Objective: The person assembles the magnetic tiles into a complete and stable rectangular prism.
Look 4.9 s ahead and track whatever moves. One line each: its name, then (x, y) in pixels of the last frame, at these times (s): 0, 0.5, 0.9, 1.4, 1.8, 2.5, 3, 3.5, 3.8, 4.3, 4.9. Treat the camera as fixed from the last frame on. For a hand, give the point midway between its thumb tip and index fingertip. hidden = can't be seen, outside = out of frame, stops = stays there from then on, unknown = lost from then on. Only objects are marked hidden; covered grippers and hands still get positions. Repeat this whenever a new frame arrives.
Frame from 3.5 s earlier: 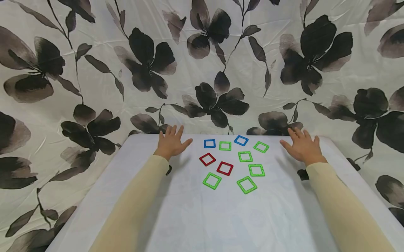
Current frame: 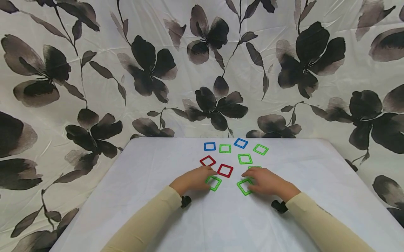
green square magnetic tile: (213, 183) (213, 183) (213, 183) (215, 184) (218, 185) (222, 186) stops
green square magnetic tile: (247, 186) (247, 186) (246, 187) (245, 186) (243, 186) (239, 185) stops
left hand: (208, 181) (211, 183) (211, 184) (213, 185) (216, 186) (220, 186) (221, 187) (221, 186) (221, 184) (222, 175) (223, 173)
right hand: (239, 181) (236, 185) (237, 187) (235, 187) (233, 186) (229, 184) stops

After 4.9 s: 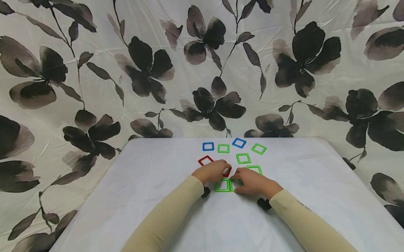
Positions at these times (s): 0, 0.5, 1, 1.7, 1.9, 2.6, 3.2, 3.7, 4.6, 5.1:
red square magnetic tile: (225, 170) (225, 170) (225, 170) (221, 166) (218, 166) (210, 171) (210, 176) stops
left hand: (221, 173) (223, 172) (222, 172) (218, 167) (215, 166) (207, 170) (206, 173) unknown

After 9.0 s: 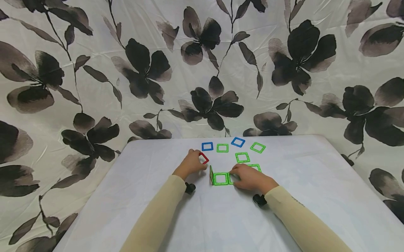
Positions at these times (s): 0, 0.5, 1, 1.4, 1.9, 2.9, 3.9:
red square magnetic tile: (202, 158) (200, 161) (201, 165) (202, 175) (214, 183) (221, 184) (221, 182)
left hand: (198, 160) (198, 160) (200, 165) (198, 168) (206, 179) (212, 183) (211, 180)

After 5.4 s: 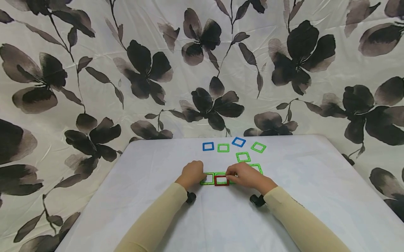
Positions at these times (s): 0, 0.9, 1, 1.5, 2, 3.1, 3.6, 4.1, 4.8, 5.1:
red square magnetic tile: (207, 178) (213, 173) stops
left hand: (198, 175) (210, 166) stops
right hand: (220, 178) (220, 177) (220, 177) (220, 177) (220, 177) (236, 168) (244, 165) (247, 165) stops

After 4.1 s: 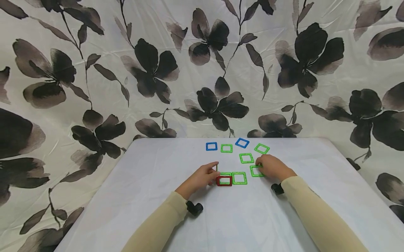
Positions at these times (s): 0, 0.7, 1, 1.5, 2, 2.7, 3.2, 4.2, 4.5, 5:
green square magnetic tile: (258, 171) (260, 172) (257, 173) (253, 174) (247, 180) (241, 181) (240, 181) (240, 181) (240, 181) (239, 184)
right hand: (250, 166) (254, 165) (251, 165) (248, 168) (241, 175) (236, 177) (235, 177) (235, 176) (235, 177) (232, 179)

